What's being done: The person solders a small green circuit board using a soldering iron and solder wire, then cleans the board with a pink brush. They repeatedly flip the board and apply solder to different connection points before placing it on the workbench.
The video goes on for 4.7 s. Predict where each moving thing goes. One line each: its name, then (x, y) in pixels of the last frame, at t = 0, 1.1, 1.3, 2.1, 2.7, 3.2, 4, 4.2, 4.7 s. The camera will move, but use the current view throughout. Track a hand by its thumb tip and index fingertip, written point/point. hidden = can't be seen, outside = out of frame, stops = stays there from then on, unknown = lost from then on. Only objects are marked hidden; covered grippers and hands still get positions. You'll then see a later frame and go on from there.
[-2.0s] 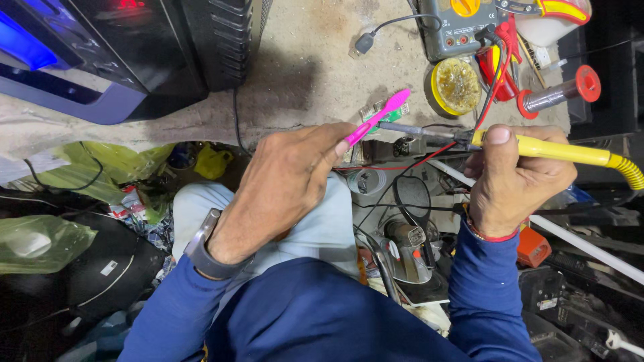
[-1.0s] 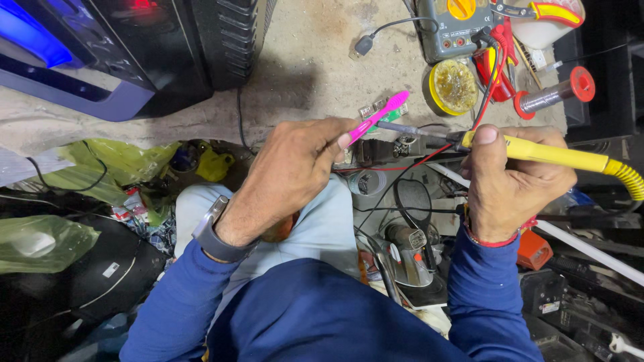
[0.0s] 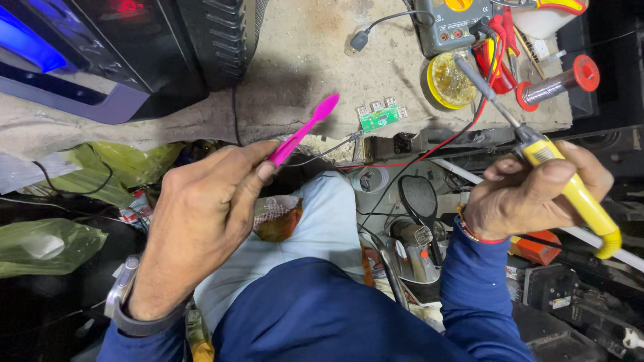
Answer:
pink toothbrush: (298, 137) (326, 48) stops
yellow soldering iron: (530, 143) (465, 101) (492, 174) (411, 191) (404, 184) (402, 183) (520, 208) (534, 203) (485, 146)
small green circuit board: (380, 118) (390, 109) (394, 104) (390, 91) (388, 89) (387, 90) (402, 99) (386, 93) (374, 79)
left hand: (270, 168)/(276, 141) (369, 133)/(371, 102) (373, 130)/(372, 98) (375, 121)/(368, 95) (376, 124)/(367, 96) (377, 123)/(367, 98) (385, 130)/(376, 96) (367, 121)/(362, 87) (358, 91)/(340, 100)
right hand: (561, 167)/(562, 156) (421, 136)/(470, 116) (506, 206)/(515, 177) (399, 220)/(413, 217) (389, 214)/(399, 211) (390, 212)/(400, 209) (539, 240)/(535, 229) (560, 227)/(546, 221) (503, 150)/(489, 152)

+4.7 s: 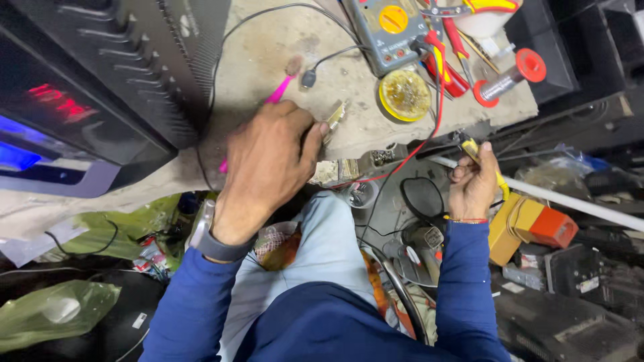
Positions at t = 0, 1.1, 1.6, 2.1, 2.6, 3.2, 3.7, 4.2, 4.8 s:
small green circuit board: (334, 115) (345, 124) (344, 127) (347, 126) stops
left hand: (323, 126)/(308, 136) (308, 130)/(319, 123) (304, 130)/(315, 122) (333, 147)/(321, 130) (330, 140)/(325, 130) stops
right hand: (491, 147)/(478, 150) (400, 187)/(406, 188) (363, 135)/(381, 105) (359, 130)/(373, 110) stops

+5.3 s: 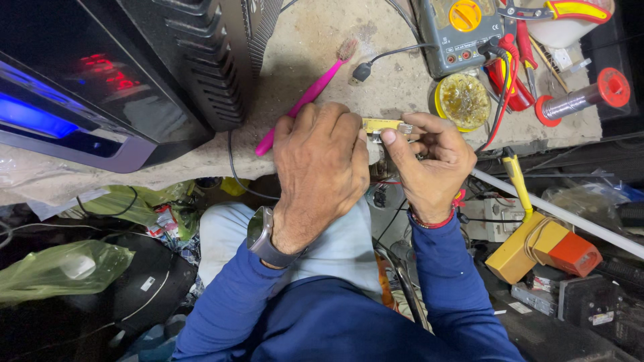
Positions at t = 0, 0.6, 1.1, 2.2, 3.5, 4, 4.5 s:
left hand: (362, 139)/(357, 129) (362, 139)/(357, 129) (362, 140)/(357, 130) (361, 132)/(355, 124) (359, 127)/(355, 125) (361, 132)/(364, 116) (359, 134)/(361, 120)
right hand: (388, 134)/(408, 118) (388, 133)/(409, 118) (388, 134)/(409, 117) (388, 133)/(408, 117) (383, 134)/(401, 119) (393, 145)/(414, 120) (502, 185)/(484, 177)

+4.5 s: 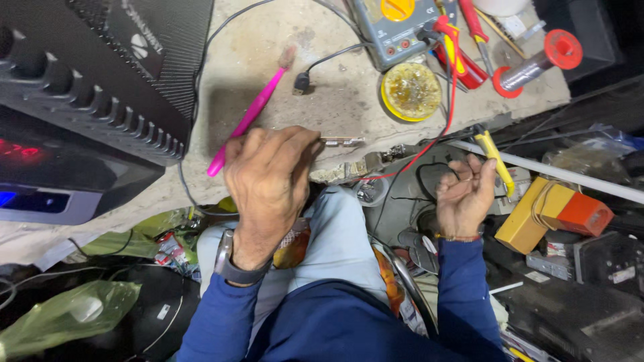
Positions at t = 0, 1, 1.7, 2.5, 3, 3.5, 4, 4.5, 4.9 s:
yellow soldering iron: (484, 140) (543, 119) (539, 110) (547, 112) (468, 114) (435, 101) (422, 108) stops
small green circuit board: (340, 141) (343, 140) (343, 137) (326, 149) (330, 150) (338, 145) (340, 147) stops
left hand: (314, 147)/(311, 133) (300, 146)/(314, 129) (301, 144)/(313, 132) (300, 156)/(304, 148) (311, 161)/(311, 153) (309, 157)/(315, 150) (310, 157)/(314, 152) (315, 158)/(316, 154) (316, 158)/(318, 154)
right hand: (488, 163)/(469, 158) (586, 113)/(569, 128) (572, 91)/(568, 103) (592, 109)/(574, 122) (524, 97)/(482, 117) (475, 71)/(459, 96) (455, 73)/(451, 96) (450, 72)/(446, 95) (451, 72)/(445, 96)

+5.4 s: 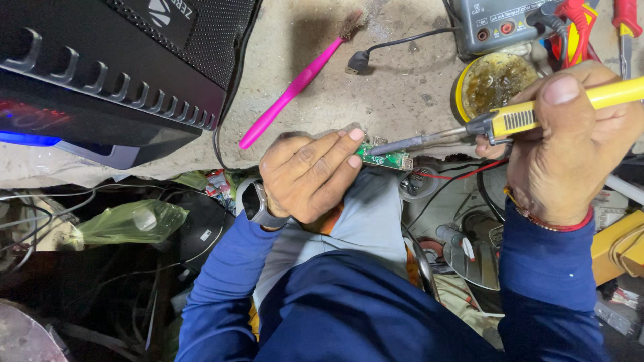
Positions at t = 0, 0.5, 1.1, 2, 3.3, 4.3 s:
yellow soldering iron: (496, 123) (497, 123) (531, 107) (449, 123) (468, 105) (463, 100)
left hand: (350, 159)/(352, 156) (349, 161)/(351, 155) (349, 160)/(350, 155) (341, 173)/(347, 157) (350, 157)/(342, 149) (352, 165)/(346, 128)
right hand: (562, 93)/(543, 117) (564, 93)/(539, 117) (607, 83)/(563, 123) (399, 167)/(460, 143) (405, 142)/(480, 110) (402, 142)/(473, 104)

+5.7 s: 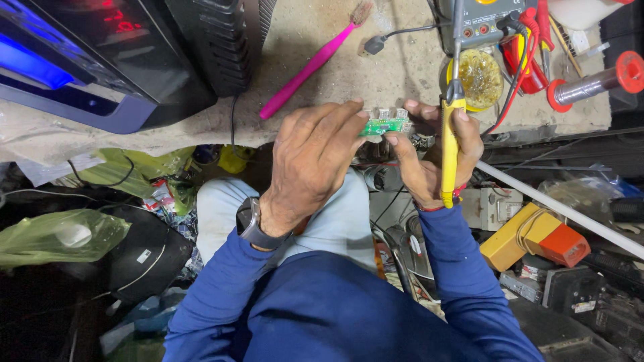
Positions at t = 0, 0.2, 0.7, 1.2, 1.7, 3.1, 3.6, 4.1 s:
yellow soldering iron: (453, 103) (476, 94) (530, 52) (494, 46) (583, 140) outside (602, 200) (574, 127)
small green circuit board: (384, 124) (390, 120) (413, 104) (403, 93) (410, 86) (415, 82) stops
red solder wire spool: (594, 84) (594, 84) (594, 84) (594, 84) (594, 84) (542, 175) (404, 214) (392, 215)
left hand: (361, 142)/(361, 116) (367, 140)/(369, 103) (377, 128)/(381, 58) (380, 103)/(395, 65) (384, 99)/(396, 75) (441, 207)/(428, 157) (408, 184)/(406, 184) (410, 182)/(411, 170)
right hand: (390, 136)/(459, 117) (406, 129)/(483, 113) (438, 110)/(552, 60) (421, 100)/(505, 55) (575, 166)/(613, 150) (534, 188)/outside (473, 236)/(590, 213) (477, 163)/(580, 149)

